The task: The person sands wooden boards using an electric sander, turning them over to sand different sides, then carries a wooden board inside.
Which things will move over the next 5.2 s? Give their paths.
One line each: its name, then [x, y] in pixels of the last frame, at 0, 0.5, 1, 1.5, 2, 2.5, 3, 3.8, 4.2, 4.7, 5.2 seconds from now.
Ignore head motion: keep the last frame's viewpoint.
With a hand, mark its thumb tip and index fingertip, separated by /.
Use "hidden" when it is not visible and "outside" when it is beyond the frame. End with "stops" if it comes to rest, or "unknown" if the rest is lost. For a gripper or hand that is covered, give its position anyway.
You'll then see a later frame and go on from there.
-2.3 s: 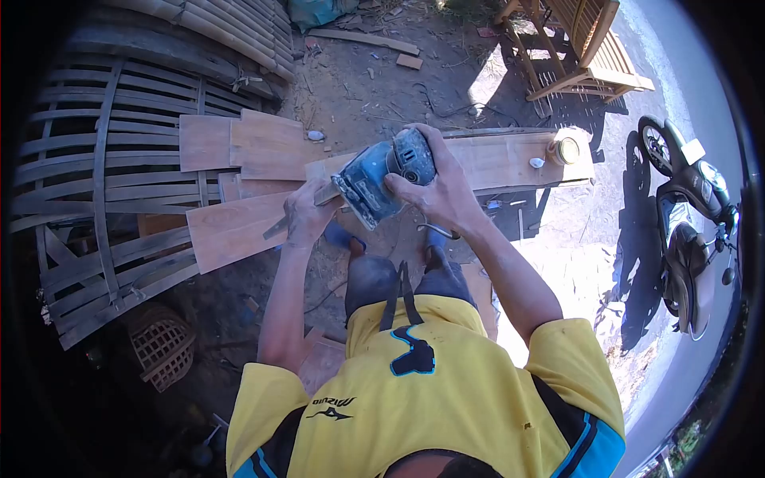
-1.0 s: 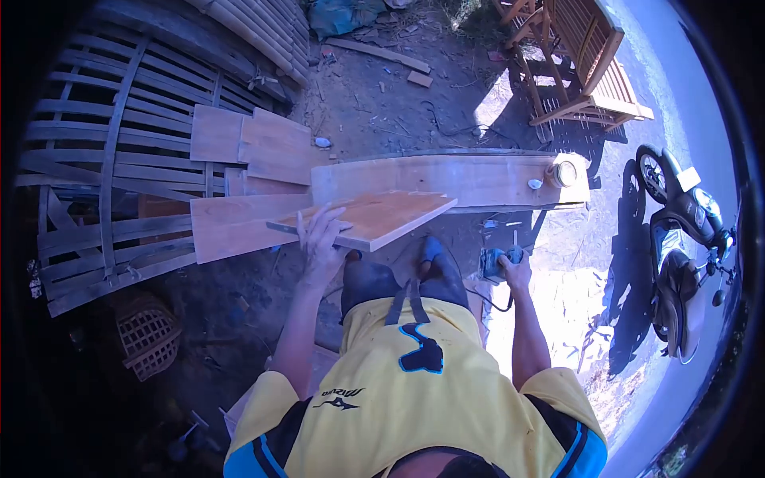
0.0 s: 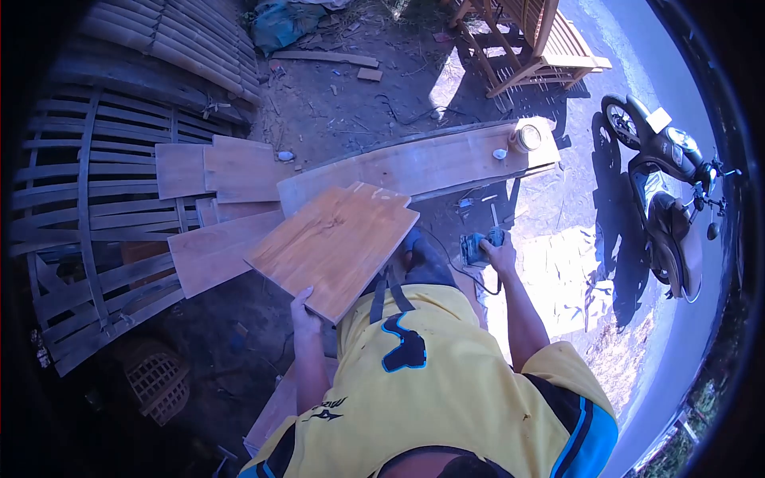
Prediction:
blue electric palm sander: [480, 246] [493, 250] [476, 243] [461, 227] [409, 156] [380, 121] [319, 152] [343, 135] [290, 168] [298, 163] [381, 116]
wide wooden board with stepped end: [335, 247] [374, 180] [375, 179] [375, 177] [371, 176] stops
left hand: [310, 288]/[310, 279] [349, 221]/[351, 211] [349, 230]/[345, 216] [334, 220]/[326, 211] [335, 192]/[313, 189] stops
right hand: [481, 243]/[499, 232] [490, 250]/[513, 236] [470, 246]/[493, 229] [454, 233]/[474, 213] [407, 160]/[423, 138] [378, 122]/[392, 103] [320, 162]/[321, 138] [341, 138]/[349, 115] [293, 178]/[286, 156] [300, 175]/[296, 150] [378, 117]/[389, 97]

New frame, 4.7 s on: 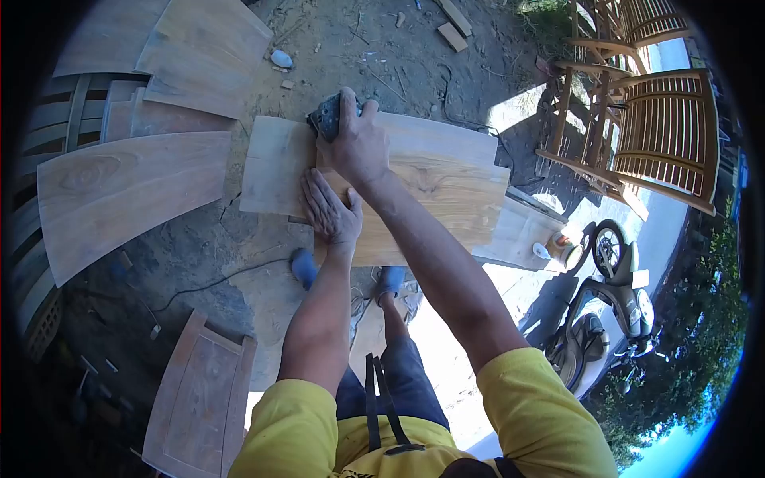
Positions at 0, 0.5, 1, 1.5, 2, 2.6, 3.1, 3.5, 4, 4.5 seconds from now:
blue electric palm sander: [332, 117] [495, 139] [395, 121] [394, 129] [470, 147] [493, 165] [517, 177] [393, 148] [400, 174] [401, 166]
left hand: [353, 189]/[314, 170] [351, 188]/[315, 169] [351, 188]/[313, 169] [352, 188]/[317, 168] [351, 188]/[317, 170] [351, 187]/[318, 169] [351, 186]/[317, 169] [351, 187]/[313, 170] [325, 225]/[302, 208] [326, 225]/[302, 207]
right hand: [320, 141]/[344, 91] [491, 138]/[526, 128] [381, 134]/[421, 97] [381, 144]/[416, 106] [462, 152]/[500, 133] [486, 168]/[520, 153] [516, 177]/[545, 172] [382, 157]/[418, 122] [396, 179]/[428, 146] [396, 168]/[434, 143]

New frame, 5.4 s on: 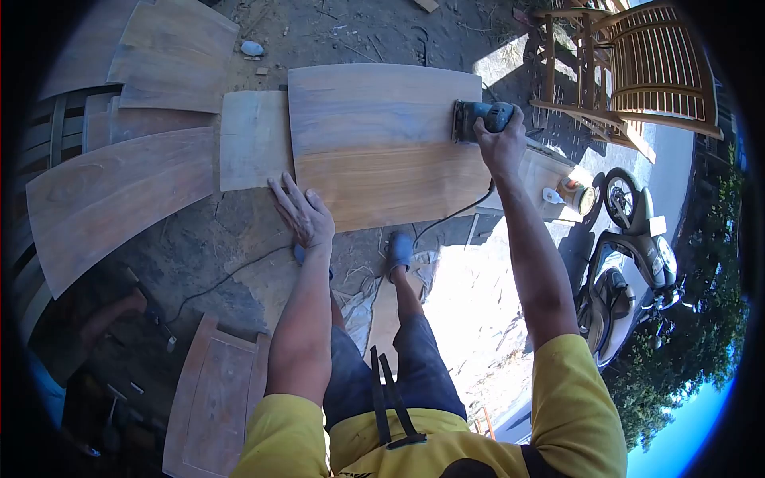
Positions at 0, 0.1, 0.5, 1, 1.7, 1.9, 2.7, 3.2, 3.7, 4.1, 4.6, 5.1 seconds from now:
blue electric palm sander: [480, 119] [505, 124] [437, 115] [489, 92] [298, 103] [353, 87] [270, 117] [275, 79] [430, 56] [288, 63] [479, 71] [475, 106]
left hand: [308, 191]/[285, 173] [308, 190]/[284, 174] [309, 190]/[286, 173] [308, 190]/[283, 173] [309, 192]/[279, 174] [314, 191]/[283, 173] [314, 188]/[281, 174] [313, 187]/[282, 171] [318, 184]/[291, 164] [319, 184]/[293, 166] [319, 184]/[295, 165] [317, 186]/[304, 162]
right hand: [478, 119]/[513, 104] [503, 121]/[536, 114] [430, 127]/[461, 92] [484, 89]/[520, 81] [299, 114]/[304, 61] [353, 89]/[384, 48] [282, 135]/[255, 92] [277, 97]/[281, 45] [419, 41]/[451, 29] [274, 67]/[295, 31] [476, 68]/[505, 53] [467, 115]/[502, 89]

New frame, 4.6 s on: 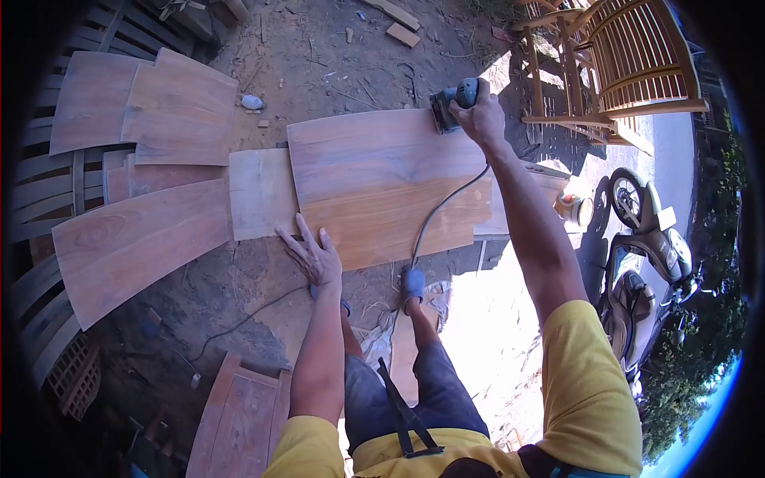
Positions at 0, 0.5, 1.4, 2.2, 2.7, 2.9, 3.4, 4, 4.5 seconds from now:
blue electric palm sander: [454, 105] [453, 141] [348, 177] [405, 187] [455, 184] [495, 183] [486, 174] [360, 188] [387, 198]
left hand: [322, 230]/[298, 215] [321, 232]/[306, 211] [334, 189]/[327, 165] [392, 167]/[388, 160] [460, 186]/[453, 168] [501, 187]/[497, 169] [496, 179]/[488, 160] [367, 186]/[353, 168] [389, 198]/[382, 182]
right hand: [450, 104]/[476, 83] [447, 151]/[477, 120] [339, 183]/[359, 156] [400, 190]/[399, 167] [513, 218]/[522, 209] [508, 211]/[520, 201] [506, 205]/[520, 194] stops

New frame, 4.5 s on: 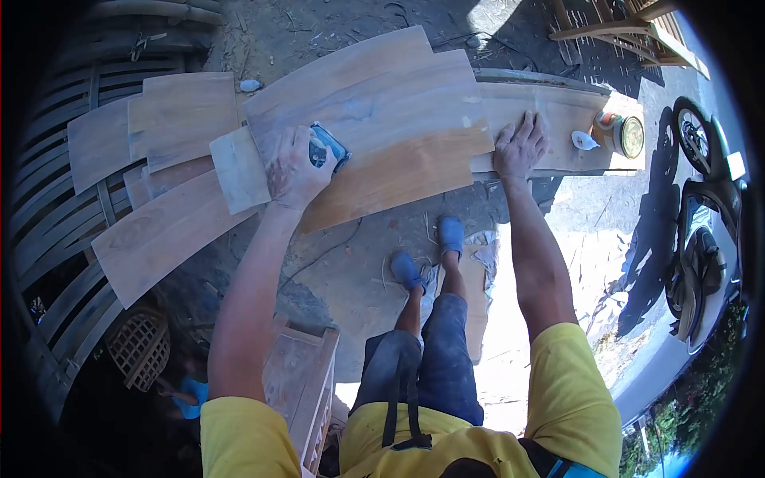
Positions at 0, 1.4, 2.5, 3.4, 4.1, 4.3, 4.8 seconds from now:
blue electric palm sander: [323, 148] [446, 84] [269, 181] [280, 142] [348, 98] [270, 126] [373, 84]
left hand: [325, 147]/[312, 133] [462, 79]/[444, 60] [265, 170]/[245, 171] [274, 127]/[252, 133] [373, 84]/[346, 74] [271, 112]/[248, 114] [387, 77]/[365, 64]

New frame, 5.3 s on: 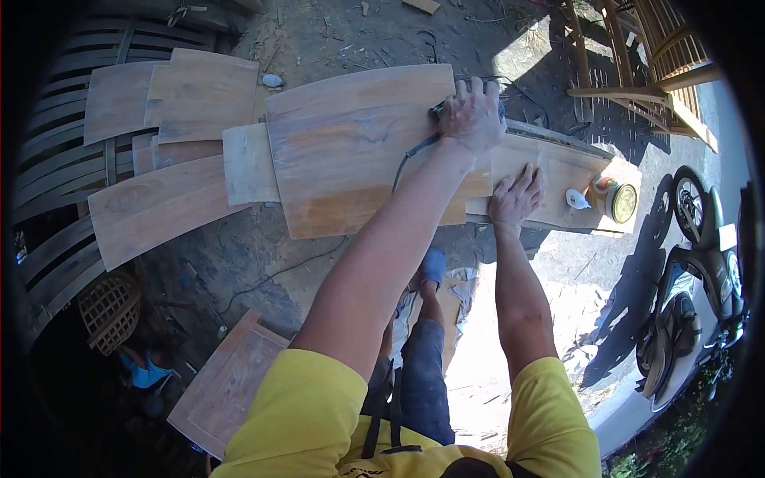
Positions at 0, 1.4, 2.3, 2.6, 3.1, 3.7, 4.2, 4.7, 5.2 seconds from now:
blue electric palm sander: [466, 114] [361, 142] [371, 177] [447, 174] [487, 162] [488, 164] [511, 174] [497, 176] [406, 170]
left hand: [498, 118]/[485, 90] [376, 140]/[352, 129] [380, 181]/[372, 158] [461, 180]/[458, 153] [499, 173]/[496, 147] [500, 172]/[494, 144] [516, 179]/[511, 156] [507, 180]/[499, 154] [419, 168]/[399, 147]

